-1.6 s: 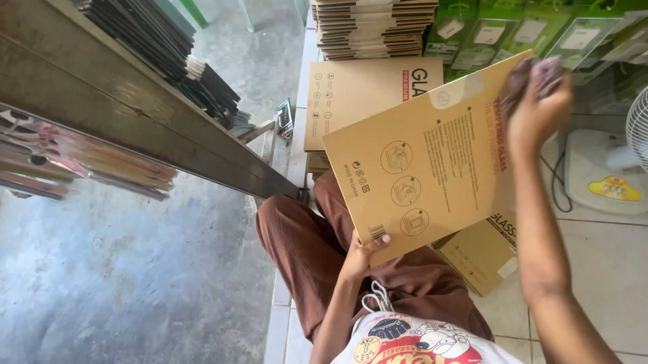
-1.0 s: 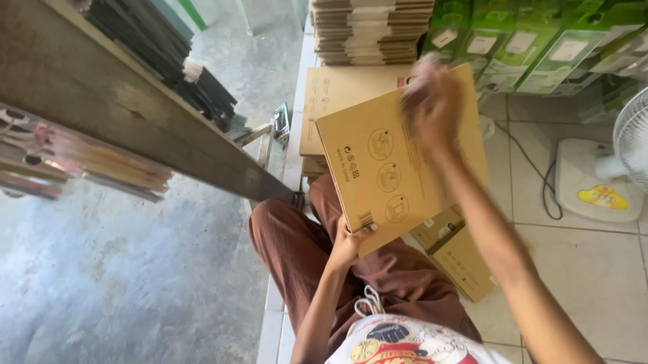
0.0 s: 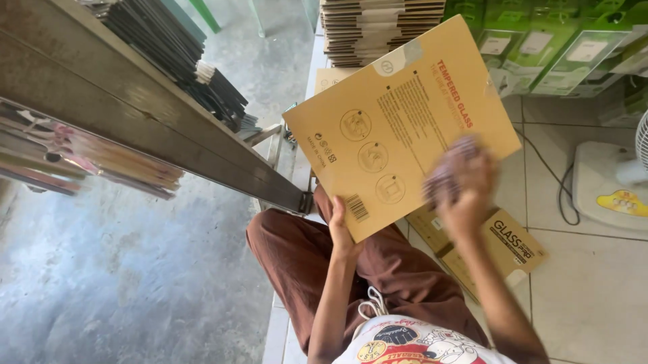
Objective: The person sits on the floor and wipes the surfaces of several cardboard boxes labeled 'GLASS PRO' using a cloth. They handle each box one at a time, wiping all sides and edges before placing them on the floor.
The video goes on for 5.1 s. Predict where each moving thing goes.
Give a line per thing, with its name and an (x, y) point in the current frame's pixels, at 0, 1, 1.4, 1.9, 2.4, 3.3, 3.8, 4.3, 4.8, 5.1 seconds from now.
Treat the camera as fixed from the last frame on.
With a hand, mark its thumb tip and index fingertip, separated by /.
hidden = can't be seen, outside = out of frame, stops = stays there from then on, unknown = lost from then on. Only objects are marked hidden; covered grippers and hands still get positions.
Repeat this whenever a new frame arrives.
large brown GLASS PRO box: (403, 129) (401, 132) (401, 149) (423, 159) (418, 129) (425, 170) (405, 170) (389, 148) (386, 147) (415, 171)
checkered cloth: (453, 172) (416, 141) (481, 95) (398, 104) (497, 88) (350, 129) (362, 213) (375, 220) (387, 225) (440, 169)
left hand: (330, 197)/(344, 188) (340, 197)/(345, 186) (338, 207)/(350, 196) (348, 210)/(359, 202) (387, 195)/(342, 156) (386, 203)/(380, 190) (356, 180)/(357, 182) (356, 194)/(354, 193) (337, 186)/(339, 183) (355, 191)/(358, 187)
right hand: (436, 173)/(445, 152) (409, 143)/(440, 111) (463, 95)/(484, 69) (375, 132)/(384, 82) (499, 72)/(498, 91) (365, 136)/(343, 108) (359, 214)/(357, 184) (370, 224)/(373, 188) (398, 220)/(393, 192) (431, 174)/(458, 140)

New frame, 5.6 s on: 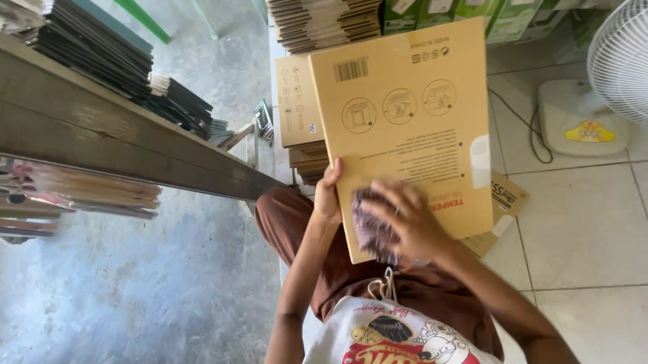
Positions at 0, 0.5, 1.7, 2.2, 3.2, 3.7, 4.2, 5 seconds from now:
large brown GLASS PRO box: (405, 140) (413, 143) (427, 149) (414, 104) (385, 76) (416, 181) (378, 153) (384, 133)
checkered cloth: (373, 224) (373, 184) (460, 42) (427, 123) (448, 128) (479, 85) (456, 85) (339, 194)
left hand: (338, 156)/(346, 152) (349, 151)/(353, 150) (374, 156)/(370, 156) (365, 124)/(365, 125) (347, 147)/(351, 146) (337, 163)/(344, 158) (314, 185)/(305, 175) (317, 176)/(321, 162)
right hand: (377, 232)/(366, 194) (367, 195)/(366, 158) (443, 45)/(467, 8) (428, 120)/(438, 85) (449, 124)/(468, 88) (465, 100)/(458, 93) (441, 89)/(460, 55) (339, 197)/(323, 181)

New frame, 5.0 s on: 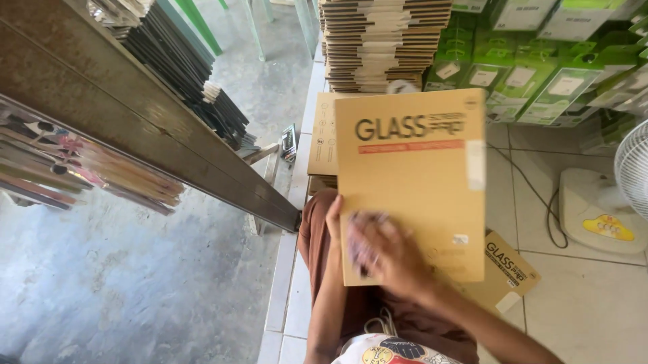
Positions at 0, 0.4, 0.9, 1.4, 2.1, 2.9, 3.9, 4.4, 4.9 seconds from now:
large brown GLASS PRO box: (411, 188) (440, 217) (423, 213) (389, 188) (445, 143) (442, 123) (454, 133) (444, 128) (436, 145)
checkered cloth: (364, 243) (386, 202) (392, 134) (428, 175) (546, 127) (511, 181) (389, 117) (446, 91) (452, 122)
left hand: (337, 214)/(343, 201) (390, 258)/(393, 221) (370, 248)/(379, 202) (335, 222)/(331, 172) (378, 177)/(370, 154) (372, 138)/(347, 120) (365, 134)/(364, 121) (369, 162)/(362, 155) (394, 140)/(391, 129)
right hand: (363, 245)/(352, 228) (376, 213)/(371, 188) (383, 154)/(384, 120) (412, 184)/(423, 157) (546, 127)/(556, 120) (516, 190)/(530, 167) (367, 114)/(375, 109) (441, 80)/(444, 69) unknown

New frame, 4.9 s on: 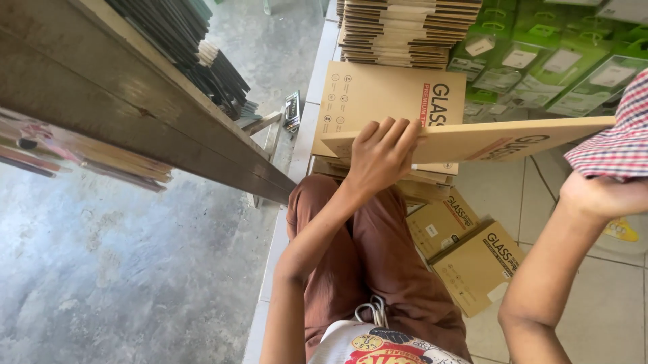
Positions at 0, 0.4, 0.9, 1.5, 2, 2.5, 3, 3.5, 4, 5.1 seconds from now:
large brown GLASS PRO box: (466, 142) (464, 143) (466, 146) (460, 140) (441, 120) (457, 117) (448, 121) (424, 161) (427, 144) (410, 137)
checkered cloth: (490, 117) (488, 139) (355, 158) (525, 115) (433, 106) (351, 125) (511, 89) (501, 198) (431, 160) (352, 168)
left hand: (415, 131)/(413, 118) (417, 143)/(405, 120) (365, 161)/(356, 157) (364, 149)/(352, 141) (355, 134)/(342, 128) (353, 141)/(348, 128) (367, 163)/(360, 156) (371, 178)/(360, 161) (378, 180)/(394, 171) (342, 127)/(331, 100)

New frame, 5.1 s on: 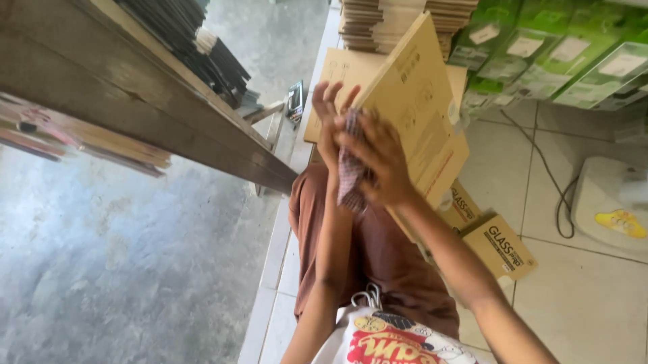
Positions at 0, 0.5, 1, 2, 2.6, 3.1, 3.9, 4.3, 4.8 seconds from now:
large brown GLASS PRO box: (410, 131) (409, 143) (353, 123) (472, 152) (395, 130) (398, 156) (381, 133) (495, 151) (381, 161)
checkered cloth: (351, 162) (367, 101) (389, 181) hidden (399, 157) (407, 151) (463, 163) (608, 90) (466, 194)
left hand: (342, 121)/(331, 93) (349, 122)/(356, 107) (267, 139)/(270, 109) (468, 246)/(462, 191) (381, 232)/(371, 163) (357, 266)/(366, 206) (257, 204)/(283, 172) (359, 219)/(384, 183) (324, 155)/(332, 143)
right hand: (354, 185)/(342, 139) (369, 108)/(364, 80) (391, 175)/(397, 146) unknown

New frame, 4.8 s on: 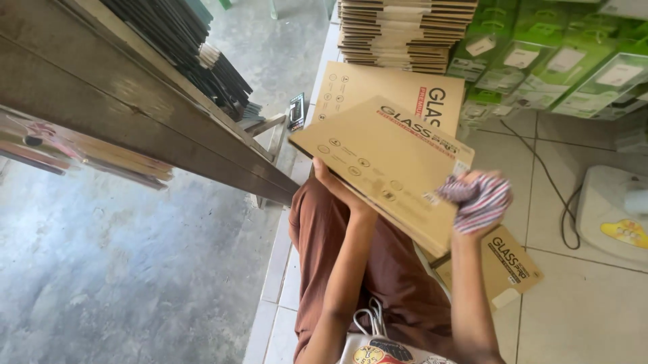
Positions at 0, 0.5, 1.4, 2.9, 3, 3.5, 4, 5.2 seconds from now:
large brown GLASS PRO box: (390, 167) (392, 157) (401, 157) (575, 299) (566, 307) (524, 296) (498, 291) (502, 315)
checkered cloth: (478, 200) (390, 167) (361, 162) outside outside (555, 346) (515, 337) (440, 282)
medium brown GLASS PRO box: (496, 268) (496, 268) (496, 268) (496, 268) (496, 268) (496, 268) (496, 268) (530, 250)
left hand: (333, 161)/(340, 150) (339, 189)/(338, 176) (363, 198)/(350, 174) (480, 286)/(465, 280) (462, 279)/(455, 275) (450, 302)/(445, 297) (449, 293)/(442, 286) (429, 239)/(422, 230)
right hand: (499, 176)/(479, 189) (394, 158)/(382, 148) (369, 168)/(355, 143) (590, 354)/(609, 347) (589, 354)/(606, 346) (545, 333)/(559, 327) (521, 329)/(529, 323) (452, 273)/(450, 271)

